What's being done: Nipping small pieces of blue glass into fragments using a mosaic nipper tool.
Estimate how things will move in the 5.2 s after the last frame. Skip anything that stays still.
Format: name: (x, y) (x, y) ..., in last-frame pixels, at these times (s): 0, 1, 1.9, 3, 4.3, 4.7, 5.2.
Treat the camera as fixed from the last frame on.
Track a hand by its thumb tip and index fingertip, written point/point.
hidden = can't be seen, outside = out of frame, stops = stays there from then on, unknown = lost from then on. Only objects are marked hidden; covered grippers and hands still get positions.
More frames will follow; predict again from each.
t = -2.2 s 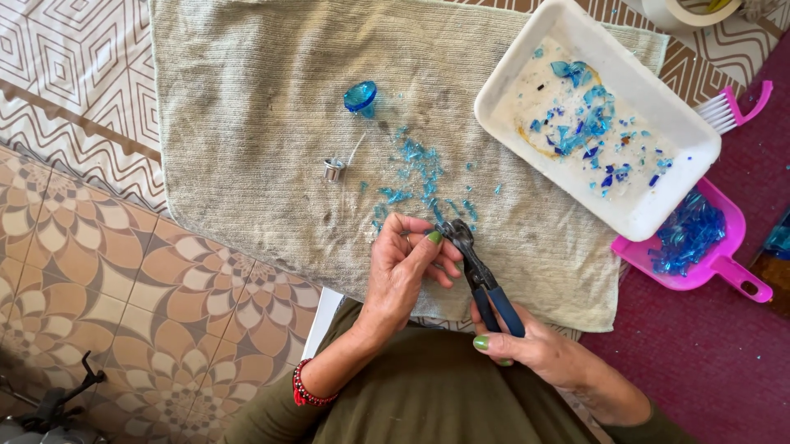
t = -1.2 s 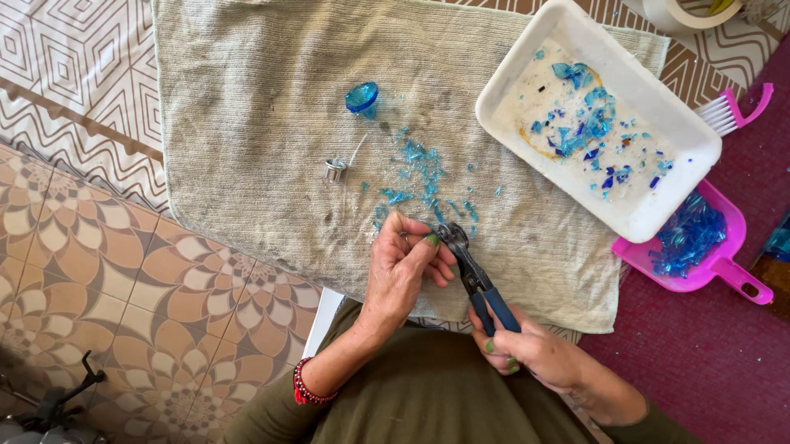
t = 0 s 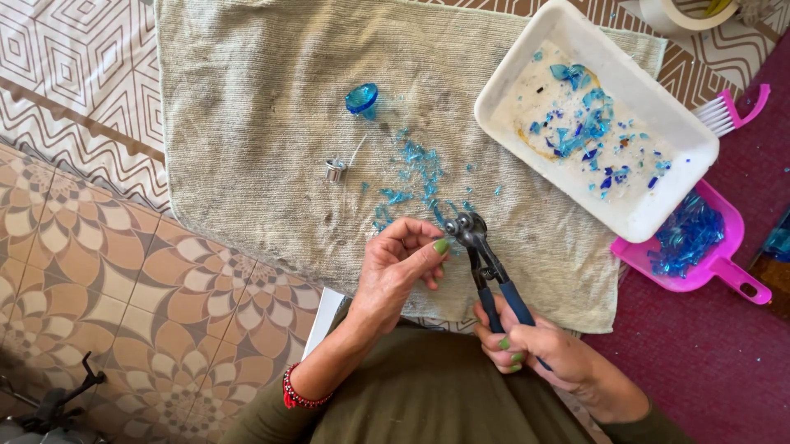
right hand: (503, 343)/(484, 326) (505, 340)/(484, 323) (492, 346)/(485, 333) (498, 350)/(487, 336) (506, 362)/(483, 335) (507, 353)/(478, 332) (497, 348)/(492, 339)

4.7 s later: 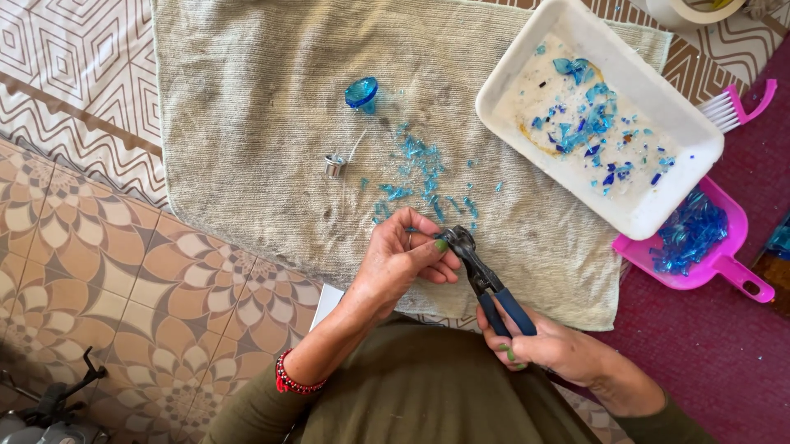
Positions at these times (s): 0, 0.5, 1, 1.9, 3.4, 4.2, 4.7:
mosaic nipper with blue handles: (481, 276) (482, 279) (483, 281) (479, 283) (489, 270) (494, 271) (546, 267)
small blue glass shard: (441, 236) (440, 236) (443, 239) (442, 240) (440, 236) (464, 223) hidden
left hand: (445, 241)/(431, 234) (443, 244)/(434, 235) (443, 249)/(433, 237) (441, 253)/(433, 238) (435, 239)/(445, 232) (457, 224)/(465, 219) (546, 191)/(574, 172)
right hand: (507, 351)/(478, 330) (497, 346)/(492, 337) (504, 351)/(493, 337) (495, 355)/(489, 340) (513, 339)/(490, 327) (516, 339)/(491, 327) (533, 327)/(525, 297)

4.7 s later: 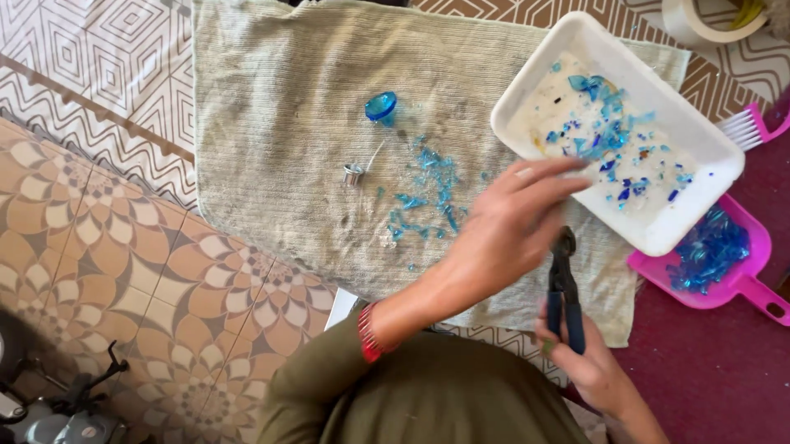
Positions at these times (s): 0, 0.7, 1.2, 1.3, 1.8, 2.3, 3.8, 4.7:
mosaic nipper with blue handles: (562, 279) (539, 274) (534, 273) (530, 275) (520, 278) (519, 278) (508, 284) (504, 289)
left hand: (561, 201)/(589, 183) (414, 226)/(408, 210) (383, 237)/(382, 237) (388, 233)/(391, 232) (398, 230)/(399, 230) (411, 241)/(411, 247) (420, 241)/(419, 234) (411, 237)/(403, 233)
right hand: (546, 338)/(539, 308) (524, 345)/(510, 314) (519, 343)/(505, 313) (520, 348)/(503, 314) (515, 350)/(496, 319) (514, 351)/(495, 319) (506, 355)/(489, 327) (504, 360)/(486, 326)

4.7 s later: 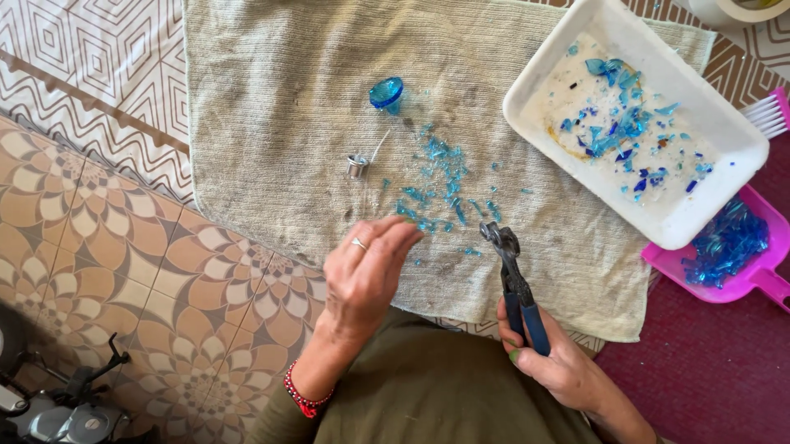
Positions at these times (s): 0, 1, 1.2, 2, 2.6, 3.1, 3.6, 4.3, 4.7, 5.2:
mosaic nipper with blue handles: (513, 282) (482, 279) (481, 277) (518, 270) (520, 268) (519, 272) (530, 273) (523, 268) (527, 269) (545, 271)
left hand: (420, 231)/(412, 226) (437, 248)/(448, 236) (439, 247)/(448, 235) (385, 224)/(399, 207) (378, 231)/(389, 222) (408, 223)/(410, 225) (569, 129)/(596, 95) (414, 232)/(416, 242) (434, 237)/(430, 240) (553, 118)/(622, 99)
right hand: (514, 355)/(495, 321) (500, 362)/(475, 330) (496, 356)/(486, 341) (525, 343)/(500, 325) (522, 342)/(499, 321) (523, 343)/(497, 324) (531, 345)/(504, 324) (522, 338)/(501, 317) (527, 337)/(503, 317) (534, 344)/(515, 319)

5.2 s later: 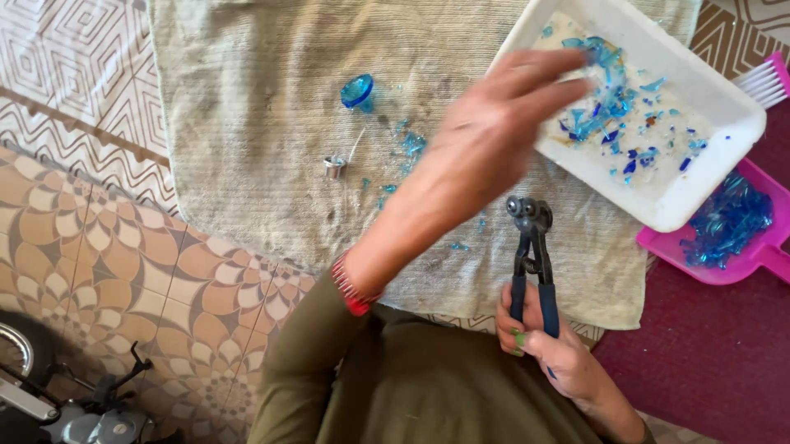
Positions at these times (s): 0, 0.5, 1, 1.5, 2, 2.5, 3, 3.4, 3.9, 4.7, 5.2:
mosaic nipper with blue handles: (532, 263) (542, 245) (551, 240) (549, 240) (511, 261) (481, 266) (482, 268) (480, 270) (528, 257) stops
left hand: (523, 106)/(589, 81) (413, 213)/(441, 202) (415, 197)/(441, 189) (438, 212)/(435, 208) (437, 222)/(432, 222) (436, 228)/(425, 227) (433, 230)/(423, 230) (437, 231)/(428, 231) (555, 96)/(614, 47) (450, 194)/(448, 205) (469, 172)/(468, 176)
right hand: (523, 338)/(504, 313) (526, 312)/(517, 286) (536, 313)/(523, 282) (535, 313)/(521, 282) (509, 337)/(496, 317) (492, 337)/(479, 318) (490, 333)/(483, 322) (504, 344)/(483, 329) (528, 336)/(507, 311) stops

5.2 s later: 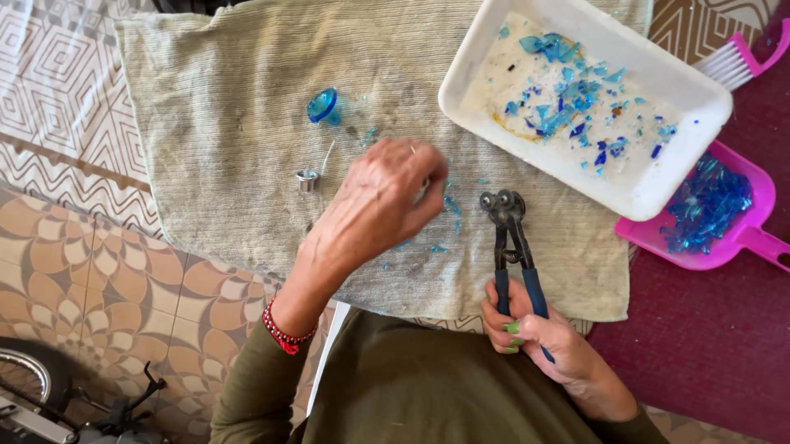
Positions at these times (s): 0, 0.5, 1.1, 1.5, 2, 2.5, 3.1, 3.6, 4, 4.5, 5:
mosaic nipper with blue handles: (512, 255) (515, 257) (511, 256) (512, 257) (511, 256) (510, 256) (509, 256) (508, 258) (478, 271) (470, 269) (471, 270)
left hand: (434, 178)/(432, 182) (438, 97)/(515, 23) (408, 226)/(396, 210) (394, 221)/(392, 202) (372, 194)/(389, 205) (407, 222)/(413, 218) (411, 224)/(400, 218) (409, 239)/(409, 232) (413, 225)/(406, 223) (412, 222)/(413, 226) (397, 225)/(419, 230)
right hand: (515, 332)/(494, 307) (514, 330)/(496, 310) (508, 330)/(492, 307) (507, 330)/(490, 307) (507, 330)/(491, 307) (507, 330)/(490, 307) (504, 327)/(488, 307) (503, 333)/(489, 306) (501, 348)/(469, 326) (498, 341)/(467, 327) (486, 340)/(474, 330)

